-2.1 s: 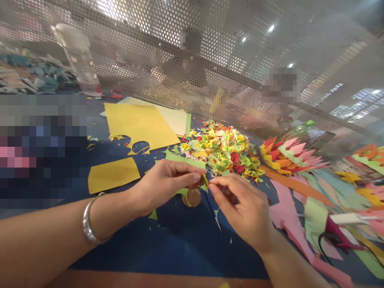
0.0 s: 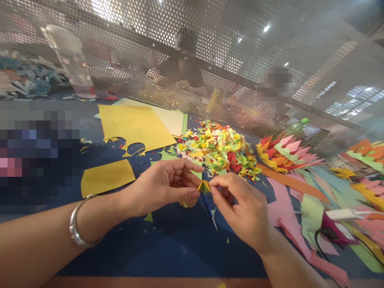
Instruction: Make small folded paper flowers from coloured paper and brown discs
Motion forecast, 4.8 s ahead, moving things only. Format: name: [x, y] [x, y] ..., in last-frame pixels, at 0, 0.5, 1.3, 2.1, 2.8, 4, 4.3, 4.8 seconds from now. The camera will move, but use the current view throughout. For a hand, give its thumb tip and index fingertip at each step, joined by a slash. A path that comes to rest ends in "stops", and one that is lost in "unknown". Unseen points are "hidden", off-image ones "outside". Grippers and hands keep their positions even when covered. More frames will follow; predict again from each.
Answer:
small folded yellow and green paper flower: [204, 186] [203, 185] [202, 189] [200, 191] [194, 187] [188, 166] [189, 167] [192, 174]
dark blue hot glue gun: hidden hidden hidden hidden hidden [255, 204] [268, 191] [258, 174]
left hand: [201, 194]/[202, 172] [200, 191]/[201, 171] [199, 190]/[197, 176] [200, 190]/[197, 179] [197, 182]/[195, 179] [191, 166]/[182, 166] [192, 169]/[184, 168] [194, 177]/[185, 176]
right hand: [215, 189]/[211, 188] [213, 191]/[208, 190] [211, 194]/[204, 194] [210, 197]/[201, 196] [209, 198]/[198, 195] [262, 216]/[259, 213] [280, 199]/[263, 201] [252, 179]/[249, 190]

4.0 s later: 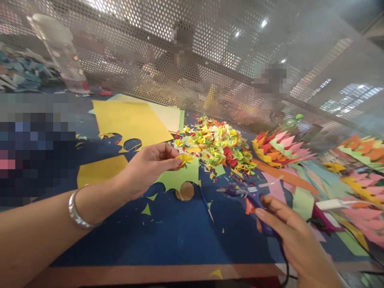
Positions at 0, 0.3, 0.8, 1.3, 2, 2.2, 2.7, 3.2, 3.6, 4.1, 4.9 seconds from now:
small folded yellow and green paper flower: [185, 160] [186, 161] [188, 167] [186, 174] [187, 177] [187, 177] [188, 177] [187, 177] [187, 178] [186, 171] [192, 172]
dark blue hot glue gun: [249, 196] [261, 183] [251, 166] [235, 182] [231, 187] [231, 187] [231, 187] [231, 187] [232, 187] [241, 185] hidden
left hand: [187, 160]/[178, 160] [188, 163]/[180, 162] [190, 170]/[182, 170] [187, 172]/[183, 175] [186, 174]/[182, 177] [186, 174]/[182, 178] [185, 174]/[182, 178] [185, 175]/[182, 178] [185, 177]/[183, 180] [189, 165]/[184, 171] [189, 165]/[188, 171]
right hand: [255, 207]/[253, 205] [272, 190]/[256, 192] [246, 171]/[243, 182] [222, 192]/[221, 198] [220, 194]/[219, 193] [220, 193]/[219, 193] [221, 194]/[220, 198] [221, 194]/[220, 198] [222, 192]/[220, 193] [230, 188]/[240, 209] [207, 184]/[207, 185]

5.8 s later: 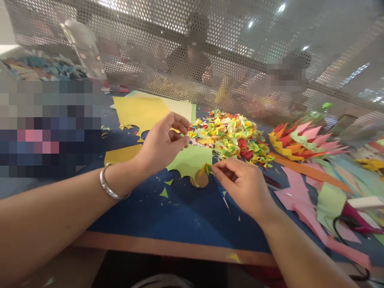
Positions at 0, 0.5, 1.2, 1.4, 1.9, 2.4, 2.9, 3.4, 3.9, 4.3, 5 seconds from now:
small folded yellow and green paper flower: [206, 170] [202, 173] [202, 173] [206, 171] [197, 167] [189, 162] [189, 162] hidden hidden hidden hidden
green paper sheet with scalloped edge: [192, 161] [192, 161] [192, 161] [192, 161] [192, 161] [186, 160] [188, 163] [202, 131] [167, 107] [171, 117] [171, 117]
small yellow paper rectangle: [123, 155] [123, 155] [123, 155] [123, 155] [123, 155] [123, 155] [123, 155] [123, 155] [123, 155] [123, 155] [124, 164]
left hand: [191, 140]/[189, 129] [192, 155]/[199, 147] [204, 172]/[201, 170] [203, 168]/[200, 167] [195, 154]/[196, 152] [178, 148]/[179, 142] [181, 146]/[178, 143] [182, 118]/[177, 116] [158, 109]/[147, 100] [155, 148]/[151, 133] [149, 160]/[127, 151]
right hand: [215, 169]/[214, 174] [211, 171]/[209, 177] [207, 172]/[204, 175] [207, 172]/[206, 173] [215, 182]/[220, 188] [218, 184]/[220, 190] [217, 184]/[220, 191] [217, 183]/[220, 190] [217, 183]/[220, 191] [220, 182]/[223, 190] [274, 165]/[277, 172]

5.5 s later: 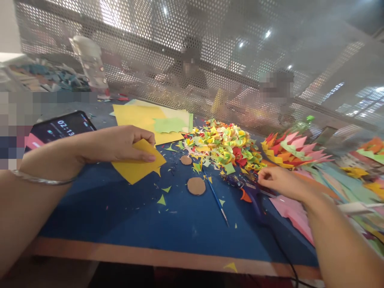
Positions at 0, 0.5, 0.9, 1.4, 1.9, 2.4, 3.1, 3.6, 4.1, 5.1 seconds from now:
small yellow paper rectangle: [139, 162] [160, 168] [172, 172] [165, 175] [163, 162] [162, 162] [162, 163] [161, 165] [161, 169] [160, 172]
small dark red-handled scissors: [262, 184] [262, 179] [238, 155] [194, 162] [197, 165] [194, 167] [195, 167] [194, 167] stops
left hand: [158, 159]/[147, 156] [184, 163]/[173, 158] [190, 161]/[185, 166] [192, 172]/[184, 173] [184, 159]/[184, 162] [185, 160]/[180, 164] [185, 162]/[181, 164] [185, 163]/[182, 165] [186, 165]/[181, 169] [186, 166]/[182, 171]
right hand: [258, 179]/[264, 184] [262, 178]/[267, 182] [238, 154]/[241, 158] [189, 165]/[194, 172] [199, 163]/[200, 175] [195, 168]/[198, 178] [197, 167]/[200, 181] [196, 166]/[199, 181] [195, 167]/[199, 182] [193, 169]/[196, 184]

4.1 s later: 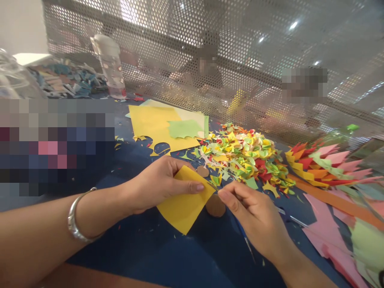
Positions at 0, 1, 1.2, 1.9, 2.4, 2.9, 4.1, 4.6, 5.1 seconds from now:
small yellow paper rectangle: [186, 200] [185, 204] [184, 205] [186, 205] [185, 207] [186, 207] [187, 209] stops
left hand: [211, 188]/[203, 190] [211, 189]/[203, 192] [211, 191]/[203, 192] [212, 190]/[205, 193] [212, 187]/[205, 194] [212, 189]/[204, 196] [215, 191]/[208, 198] [215, 195]/[208, 198] [214, 198]/[205, 199]

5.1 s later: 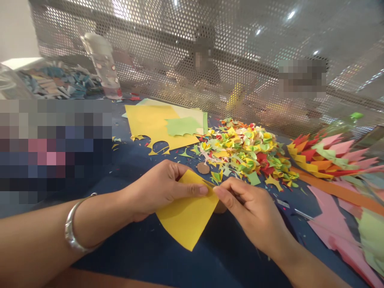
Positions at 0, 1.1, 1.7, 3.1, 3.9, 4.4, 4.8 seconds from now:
small yellow paper rectangle: [188, 209] [190, 210] [191, 211] [193, 218] [194, 221] [195, 223] [195, 225]
left hand: [214, 194]/[205, 196] [212, 188]/[208, 195] [212, 188]/[210, 196] [216, 192]/[213, 201] [216, 196]/[213, 203] stops

